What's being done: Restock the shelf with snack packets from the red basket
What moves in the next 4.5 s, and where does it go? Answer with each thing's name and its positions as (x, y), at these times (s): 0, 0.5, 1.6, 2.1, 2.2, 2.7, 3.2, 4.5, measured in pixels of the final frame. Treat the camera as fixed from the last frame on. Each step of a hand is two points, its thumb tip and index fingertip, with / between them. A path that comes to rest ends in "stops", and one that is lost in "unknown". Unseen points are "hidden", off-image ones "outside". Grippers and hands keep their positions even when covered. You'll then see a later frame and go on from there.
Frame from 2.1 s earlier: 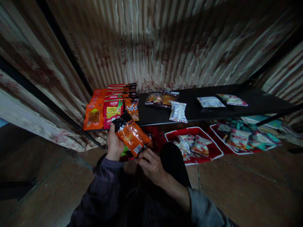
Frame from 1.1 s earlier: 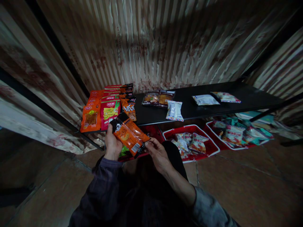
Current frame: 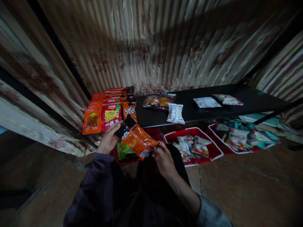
orange and black snack packets: (136, 139) (137, 141) (146, 141) (145, 140) (145, 140) (143, 143) (145, 140) (150, 132)
left hand: (121, 125)/(121, 123) (126, 126)/(124, 121) (135, 119)/(132, 120) (140, 121)/(137, 122) (140, 121)/(137, 122) (134, 124)/(132, 123) (136, 119)/(134, 122) (139, 129)/(138, 131)
right hand: (154, 147)/(156, 146) (154, 150)/(154, 149) (169, 147)/(169, 154) (165, 147)/(165, 138) (164, 148)/(160, 138) (144, 162)/(151, 137) (150, 153)/(150, 137) (154, 141)/(152, 135)

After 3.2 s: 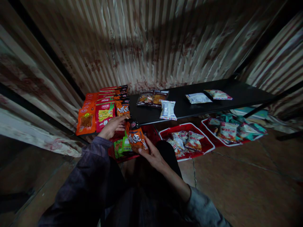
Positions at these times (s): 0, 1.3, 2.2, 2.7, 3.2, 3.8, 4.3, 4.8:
orange and black snack packets: (136, 137) (141, 129) (145, 122) (142, 105) (138, 94) (140, 96) (143, 100) (142, 94)
white packet with striped ends: (168, 110) (168, 110) (168, 110) (168, 110) (168, 110) (168, 110) (188, 99) (187, 99)
dark purple and brown snack packet: (146, 99) (146, 99) (146, 99) (146, 99) (146, 99) (150, 95) stops
left hand: (127, 117)/(126, 120) (130, 127)/(130, 128) (144, 136)/(142, 132) (142, 118)/(139, 114) (139, 104)/(136, 100) (139, 107)/(137, 104) (141, 111)/(140, 108) (142, 105)/(141, 101)
right hand: (140, 149)/(141, 134) (144, 138)/(143, 132) (149, 129)/(148, 127) (146, 110)/(145, 109) (147, 96)/(145, 96) (148, 107)/(147, 99) (170, 99)/(169, 92) (148, 102)/(145, 95)

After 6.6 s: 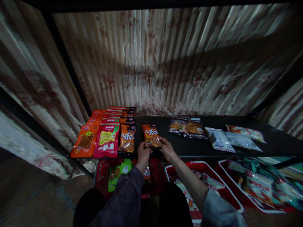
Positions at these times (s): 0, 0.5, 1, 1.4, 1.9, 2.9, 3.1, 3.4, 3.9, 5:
orange and black snack packets: (151, 136) (151, 139) (152, 136) (147, 127) (144, 120) (141, 116) stops
left hand: (150, 147)/(146, 142) (151, 149)/(148, 144) (150, 148)/(147, 139) (145, 138)/(141, 131) (143, 131)/(141, 124) (145, 130)/(143, 124) stops
right hand: (156, 140)/(157, 138) (156, 145)/(158, 141) (155, 146)/(157, 140) (151, 136)/(153, 130) (147, 128)/(148, 122) (145, 124)/(145, 118) (145, 123)/(145, 119) (145, 123)/(145, 119) (145, 123)/(146, 121) (150, 126)/(151, 122)

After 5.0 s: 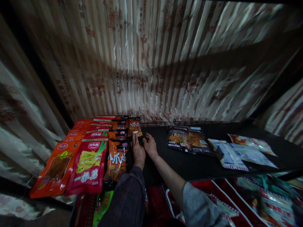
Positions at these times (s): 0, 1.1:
left hand: (138, 146)/(137, 136) (121, 156)/(108, 146)
right hand: (145, 139)/(146, 134) (133, 138)/(126, 137)

